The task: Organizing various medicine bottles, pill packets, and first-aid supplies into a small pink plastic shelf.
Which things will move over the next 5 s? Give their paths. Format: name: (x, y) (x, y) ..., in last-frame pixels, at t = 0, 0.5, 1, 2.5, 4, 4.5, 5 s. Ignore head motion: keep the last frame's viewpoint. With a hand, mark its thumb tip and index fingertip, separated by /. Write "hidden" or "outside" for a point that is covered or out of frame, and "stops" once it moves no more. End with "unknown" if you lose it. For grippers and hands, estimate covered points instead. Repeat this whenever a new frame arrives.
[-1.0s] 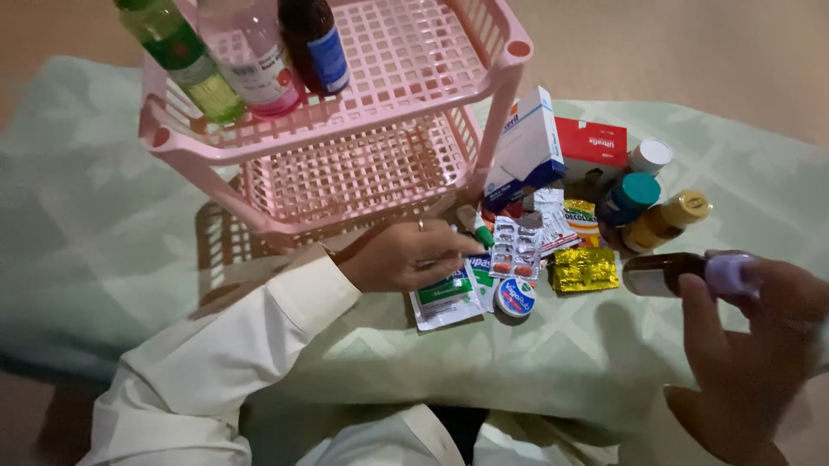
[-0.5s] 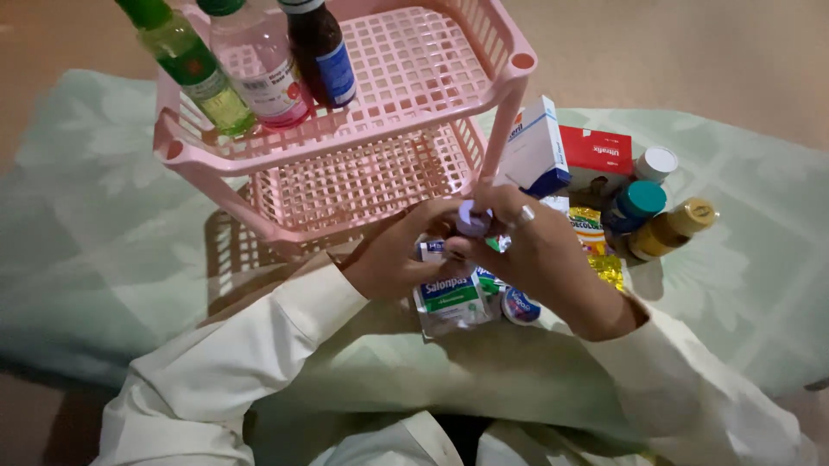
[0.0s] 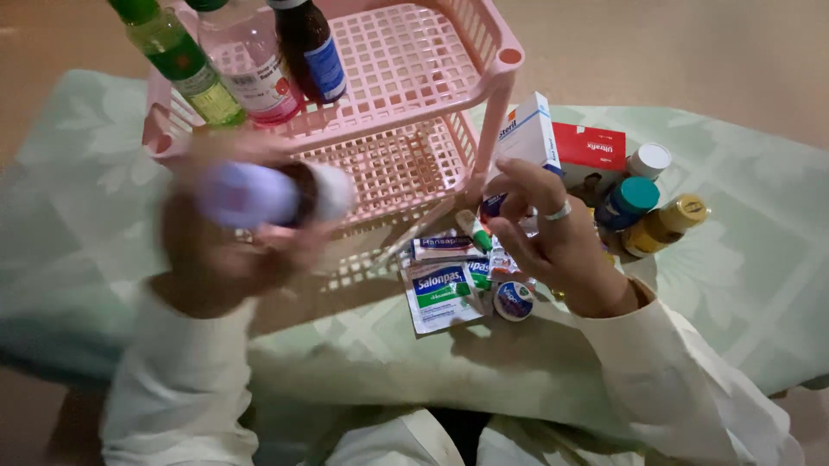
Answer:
brown bottle with purple cap: (278, 195) (166, 84) (196, 87) (194, 95) stops
brown bottle with yellow cap and label: (662, 225) (662, 225) (662, 225) (670, 228) (262, 89) (262, 98) (261, 87)
left hand: (342, 242)/(327, 168) (173, 129)/(92, 57) (174, 135)/(140, 47) (450, 307)/(474, 309) (446, 284)/(457, 279) (440, 290)/(458, 280) (446, 292)/(460, 283)
right hand: (493, 227)/(506, 163) (473, 249)/(461, 195) (474, 253)/(456, 195) (685, 243)/(694, 204) (265, 77)/(277, 58) (245, 78)/(246, 64) unknown

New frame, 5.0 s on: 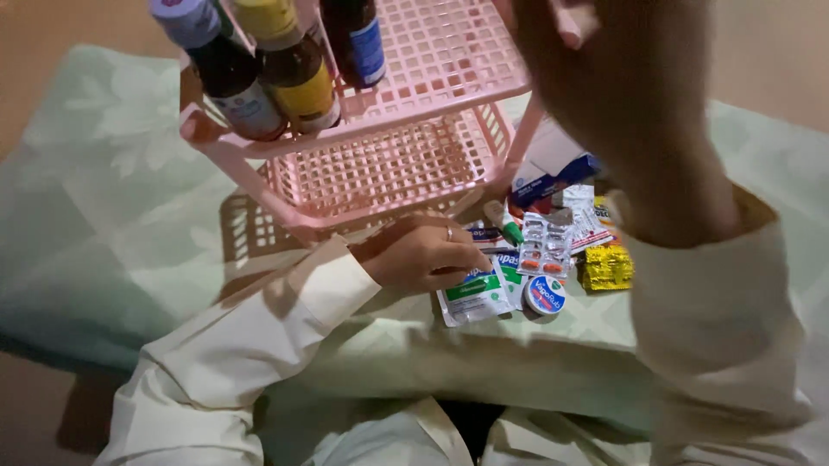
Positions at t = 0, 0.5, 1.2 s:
small bottle with white cap: (681, 158) (681, 158) (691, 144)
left hand: (469, 281)/(484, 272) (468, 265)/(486, 258) (465, 265)/(485, 259)

